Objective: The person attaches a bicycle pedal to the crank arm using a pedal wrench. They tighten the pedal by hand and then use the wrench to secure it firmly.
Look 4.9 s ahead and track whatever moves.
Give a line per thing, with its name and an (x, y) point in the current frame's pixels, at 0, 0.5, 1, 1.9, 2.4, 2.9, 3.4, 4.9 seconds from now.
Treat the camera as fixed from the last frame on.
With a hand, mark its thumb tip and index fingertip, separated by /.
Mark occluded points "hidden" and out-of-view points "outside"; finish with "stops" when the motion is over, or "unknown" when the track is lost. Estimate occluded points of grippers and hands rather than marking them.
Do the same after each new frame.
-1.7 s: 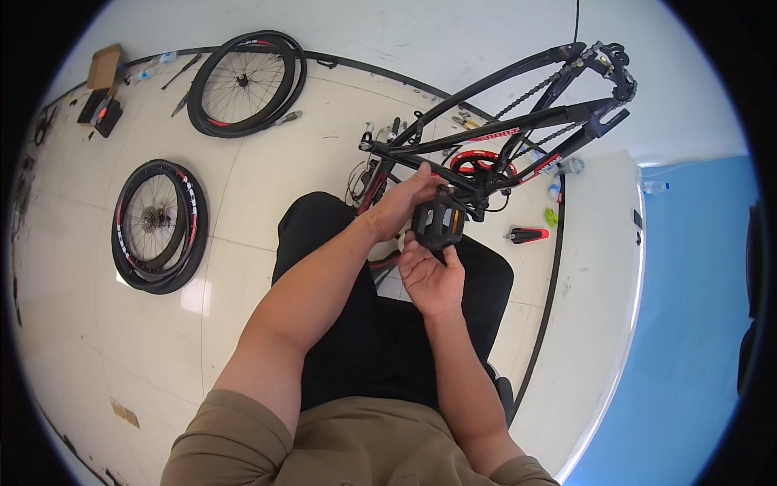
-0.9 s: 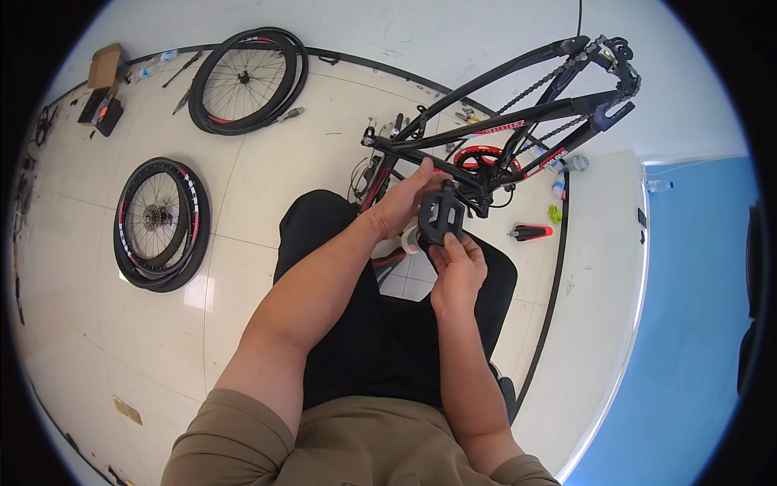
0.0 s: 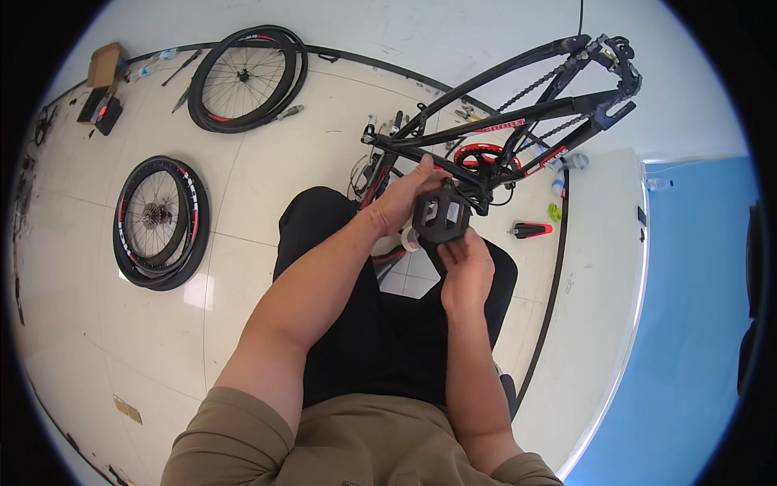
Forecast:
right hand: (468, 232)/(455, 223) (401, 260)/(422, 218) (425, 259)/(431, 239) (400, 264)/(419, 234) (388, 262)/(414, 218) (449, 251)/(450, 230) (394, 263)/(427, 218) (402, 263)/(429, 232)

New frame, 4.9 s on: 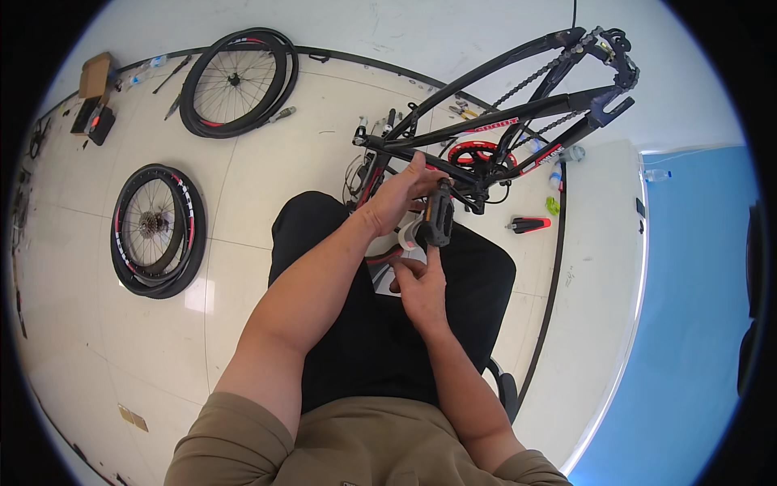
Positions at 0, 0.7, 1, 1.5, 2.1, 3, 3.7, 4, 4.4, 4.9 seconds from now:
right hand: (398, 265)/(424, 232) (399, 262)/(430, 218) (392, 264)/(421, 223) (415, 258)/(439, 228) (400, 267)/(427, 234) (385, 267)/(415, 229) (420, 258)/(461, 226) (396, 261)/(428, 217) (396, 266)/(425, 230) (391, 263)/(417, 217)

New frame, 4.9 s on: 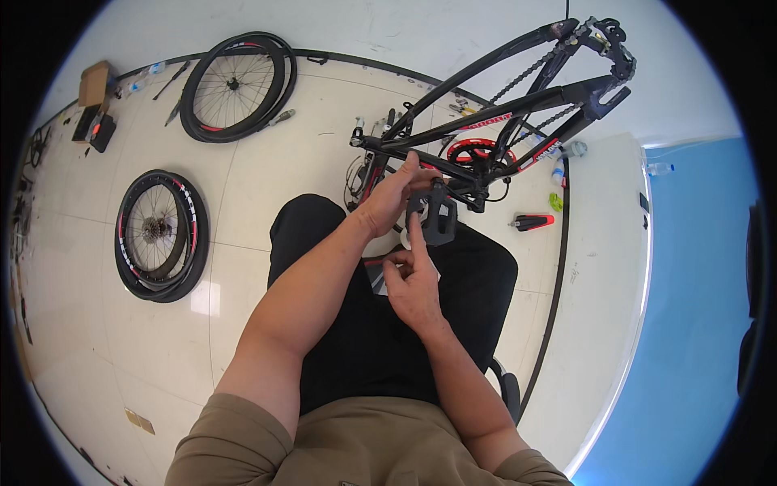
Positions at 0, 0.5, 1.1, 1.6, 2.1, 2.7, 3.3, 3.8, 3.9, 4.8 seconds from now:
black and red bicycle frame: (481, 128) (480, 130) (481, 128) (482, 127) (481, 130) (474, 116) (489, 130) (499, 156) (501, 159) (537, 156)
black pedal with orange reflectors: (432, 215) (436, 213) (435, 214) (437, 214) (426, 215) (398, 217) (449, 252) (472, 261) (476, 258) (497, 265)
left hand: (410, 150)/(442, 177) (411, 150)/(444, 177) (410, 150)/(443, 176) (411, 150)/(442, 176) (412, 159)/(434, 179) (407, 190)/(402, 181) (548, 116)/(529, 57) (589, 91)/(557, 82) (584, 85)/(553, 74) (575, 83)/(549, 74)
right hand: (391, 263)/(417, 217) (391, 269)/(419, 231) (409, 262)/(449, 219) (392, 266)/(414, 225) (516, 229)/(524, 212) (510, 115)/(502, 112) (505, 109)/(501, 109) (502, 109)/(503, 107) (503, 119)/(513, 106) (524, 259)/(524, 241)

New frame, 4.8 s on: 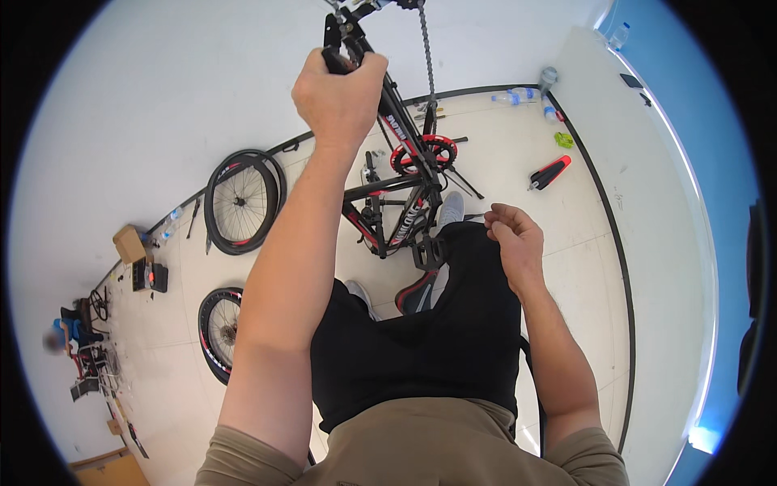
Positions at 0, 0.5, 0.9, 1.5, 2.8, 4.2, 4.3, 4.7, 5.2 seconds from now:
black and red bicycle frame: (401, 140) (398, 142) (353, 135) (390, 170) (388, 160) (375, 153) (386, 145) (371, 133) (379, 133)
black pedal with orange reflectors: (429, 253) (424, 260) (406, 277) (425, 269) (410, 258) hidden hidden hidden hidden
left hand: (370, 59)/(349, 75) (373, 79)/(351, 101) (393, 100)/(369, 123) (383, 101)/(359, 123) (328, 72)/(312, 88) (358, 92)/(312, 71) (357, 84)/(314, 64) (322, 81)/(287, 56) (341, 63)/(309, 33)
right hand: (497, 224)/(492, 207) (479, 128)/(473, 104) (410, 180)/(410, 157) (399, 171)/(395, 170) (471, 202)/(471, 188) (469, 111)/(461, 112) (468, 106)/(461, 107) (451, 102)/(448, 102) (461, 120)/(457, 119)

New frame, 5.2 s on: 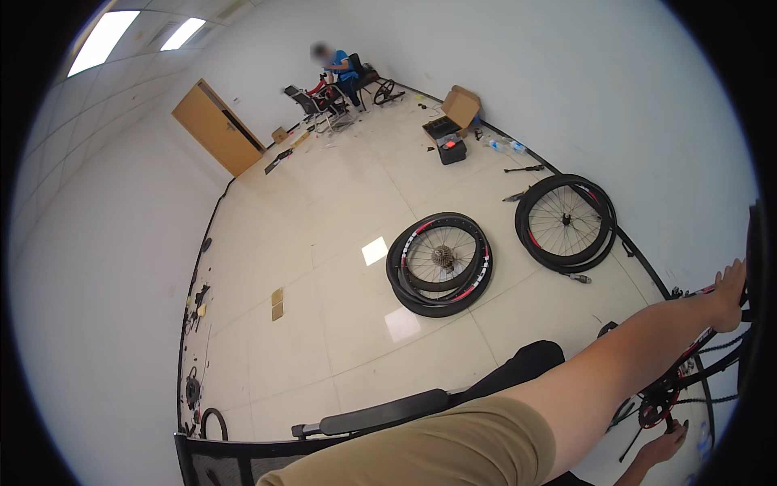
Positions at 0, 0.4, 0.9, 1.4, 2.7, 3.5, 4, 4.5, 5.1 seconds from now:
black and red bicycle frame: (674, 364) (662, 350) (664, 371) (660, 354) (655, 328) (641, 307) (637, 309) (640, 301) (653, 308)
black pedal with orange reflectors: hidden (614, 392) (631, 362) (608, 377) (604, 347) (594, 329) (595, 317) (596, 318) (608, 331)
left hand: (724, 311)/(738, 258) (736, 308)/(739, 249) (718, 275)/(733, 244) (699, 263)/(715, 229) (688, 210)/(696, 186) (652, 170)/(654, 161) (657, 181)/(665, 169) (654, 184)/(663, 160) (670, 196)/(681, 174)
right hand: (686, 427)/(686, 420) (668, 426)/(672, 419) (665, 411)/(656, 412) (669, 389)/(679, 375) (606, 460)/(612, 452) (604, 459)/(609, 452) (600, 457)/(604, 450) (600, 445)/(604, 438) (613, 430)/(616, 421)

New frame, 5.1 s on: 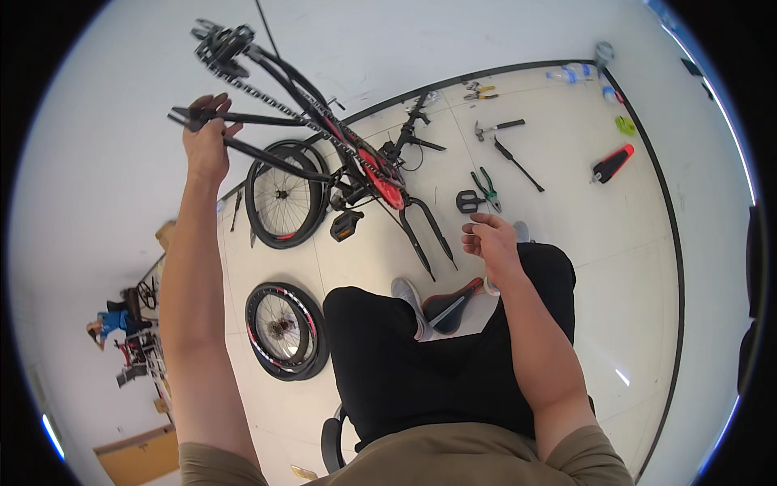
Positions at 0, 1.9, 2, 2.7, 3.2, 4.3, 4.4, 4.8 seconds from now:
black and red bicycle frame: (342, 158) (365, 161) (363, 163) (356, 172) (364, 180) (354, 178) stops
black pedal with orange reflectors: (345, 225) (356, 228) (353, 229) (329, 233) (340, 234) (332, 228) (331, 228) (328, 213)
left hand: (221, 124)/(213, 97) (257, 116)/(250, 72) (255, 118)/(250, 73) (249, 119)/(243, 71) (251, 108)/(244, 76) (239, 116)/(233, 83) (241, 112)/(234, 78) (247, 90)/(237, 62)
right hand: (476, 227)/(470, 217) (369, 58)/(353, 26) (353, 52)/(333, 21) (304, 71)/(295, 62) (305, 28)/(310, 40) (280, 42)/(289, 52) (283, 46)/(292, 56) (292, 51)/(303, 59)

